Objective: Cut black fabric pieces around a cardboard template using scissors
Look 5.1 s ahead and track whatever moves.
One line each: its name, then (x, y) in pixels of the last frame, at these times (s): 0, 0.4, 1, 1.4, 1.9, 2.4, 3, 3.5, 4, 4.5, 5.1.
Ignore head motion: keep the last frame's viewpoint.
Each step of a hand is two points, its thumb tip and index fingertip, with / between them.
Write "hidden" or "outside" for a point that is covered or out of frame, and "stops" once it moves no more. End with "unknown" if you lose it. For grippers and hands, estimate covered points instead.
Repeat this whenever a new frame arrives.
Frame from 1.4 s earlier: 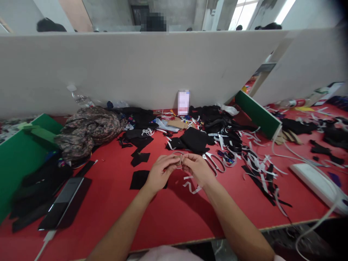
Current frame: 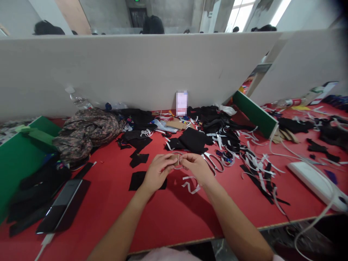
brown cardboard template: (175, 159) (175, 159) (175, 159) (177, 160) (154, 154) (162, 158) (146, 155) (152, 161) (147, 170) (141, 179) (143, 181)
white tape backing strip: (178, 159) (178, 159) (179, 159) (179, 160) (158, 157) (158, 165) (181, 191) (172, 191) stops
left hand: (173, 167)/(179, 161) (173, 167)/(178, 160) (173, 167)/(178, 161) (174, 167)/(178, 160) (146, 149)/(153, 144) (156, 151)/(162, 148) (139, 148)/(147, 144) (152, 151)/(159, 152) (164, 187)/(160, 181) (131, 181)/(134, 181) (131, 177)/(134, 178)
right hand: (180, 160)/(179, 163) (180, 159)/(178, 163) (181, 161)/(179, 163) (182, 162)/(181, 164) (175, 167)/(175, 170) (174, 165)/(169, 166) (170, 173)/(173, 176) (178, 159)/(176, 156) (170, 185)/(170, 182) (153, 185)/(153, 181) (156, 186)/(153, 181)

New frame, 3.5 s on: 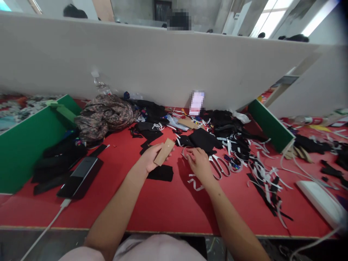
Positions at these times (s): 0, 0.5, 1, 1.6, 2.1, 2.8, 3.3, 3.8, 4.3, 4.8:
brown cardboard template: (164, 152) (158, 160) (152, 167) (152, 169) (152, 170) (155, 170) (161, 171) stops
left hand: (165, 143)/(172, 146) (174, 178)/(170, 172) (141, 168)/(144, 168) (141, 164)/(144, 165) (141, 164)/(144, 166) (152, 168)/(153, 167) (158, 173)/(158, 172) (158, 173)/(157, 173) (158, 172)/(161, 173) (157, 172)/(164, 174)
right hand: (188, 155)/(187, 152) (178, 177)/(179, 175) (164, 174)/(164, 171) (163, 176)/(161, 171) (165, 176)/(161, 172) (165, 176)/(161, 172) (176, 165)/(173, 163) (175, 172)/(171, 175) stops

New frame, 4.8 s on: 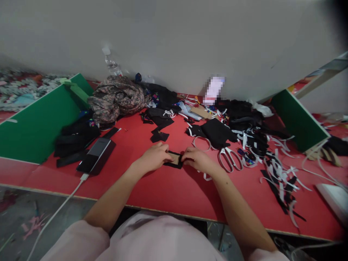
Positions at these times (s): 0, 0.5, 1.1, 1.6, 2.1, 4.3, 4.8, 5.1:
brown cardboard template: (172, 158) (172, 158) (172, 158) (171, 158) (175, 158) (181, 152) stops
black rectangular fabric piece: (173, 162) (173, 163) (171, 162) (171, 162) (175, 162) (178, 152) (178, 155) (178, 152)
right hand: (185, 161)/(182, 163) (184, 161)/(182, 161) (179, 157)/(177, 159) (176, 156)/(175, 154) (180, 154)/(179, 154) (185, 153)/(184, 154) (185, 157)/(182, 155) (186, 156)/(182, 147)

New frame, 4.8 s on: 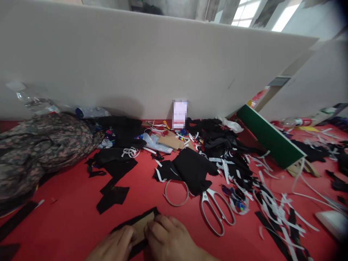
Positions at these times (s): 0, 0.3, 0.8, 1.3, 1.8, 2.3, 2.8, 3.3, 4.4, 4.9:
brown cardboard template: (140, 228) (140, 227) (140, 235) (140, 232) (141, 231) (134, 239) (126, 249) stops
black rectangular fabric piece: (139, 233) (138, 233) (136, 259) outside outside hidden hidden hidden hidden hidden
thin white tape roll: (177, 193) (177, 193) (177, 193) (177, 193) (171, 194) (146, 229) (176, 257) (154, 234) (152, 240) (159, 245)
right hand: (149, 238)/(145, 232) (149, 240)/(143, 217) (157, 230)/(142, 219) (181, 202)/(173, 195) (170, 214)/(171, 214) outside outside (121, 245)/(130, 242) (123, 240)/(132, 236) (127, 247)/(128, 245)

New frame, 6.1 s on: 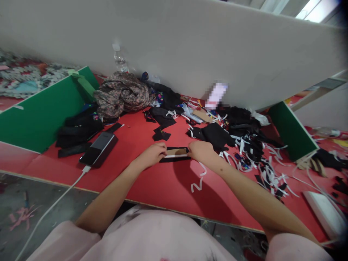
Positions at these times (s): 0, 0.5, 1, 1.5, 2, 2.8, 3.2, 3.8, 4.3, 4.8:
brown cardboard template: (176, 152) (176, 152) (176, 152) (176, 152) (176, 152) (176, 152) (176, 152) (179, 152) (180, 144) (184, 149)
black rectangular fabric piece: (176, 156) (176, 156) (176, 156) (176, 156) (176, 156) (176, 156) (176, 156) (180, 155) (180, 144) (184, 148)
thin white tape roll: (198, 159) (198, 159) (200, 159) (202, 160) (203, 164) (199, 171) (214, 172) (205, 151) stops
left hand: (165, 155)/(167, 158) (168, 155)/(173, 159) (166, 157)/(183, 155) (172, 157)/(186, 156) (186, 152)/(184, 152) (186, 154)/(184, 154) (183, 153)/(183, 153) (173, 154)/(173, 145) (182, 148)/(182, 142) (186, 156)/(187, 146)
right hand: (190, 153)/(192, 153) (189, 153)/(190, 151) (191, 153)/(190, 151) (191, 155)/(192, 154) (191, 157)/(194, 160) (191, 158)/(195, 166) (205, 162)/(206, 164) (201, 153)/(200, 145) (192, 144)/(198, 136) (192, 142)/(193, 133)

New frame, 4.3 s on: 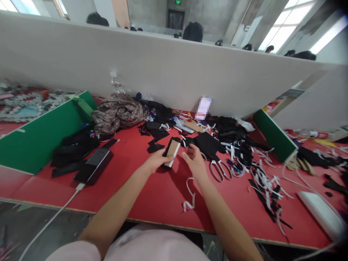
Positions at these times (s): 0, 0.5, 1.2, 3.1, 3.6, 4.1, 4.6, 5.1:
brown cardboard template: (172, 153) (175, 155) (167, 162) (177, 167) (181, 168) (181, 166) (178, 161) (171, 154)
black rectangular fabric piece: (171, 153) (174, 155) (165, 162) (176, 167) (179, 168) (179, 166) (178, 161) (172, 155)
left hand: (175, 157)/(175, 152) (179, 164)/(180, 155) (176, 157)/(172, 159) unknown
right hand: (183, 153)/(189, 145) (183, 150)/(184, 142) (180, 156)/(182, 148) (182, 154)/(183, 151) (181, 155)/(183, 150) (183, 153)/(184, 149) (182, 149)/(184, 144) (178, 152)/(177, 153)

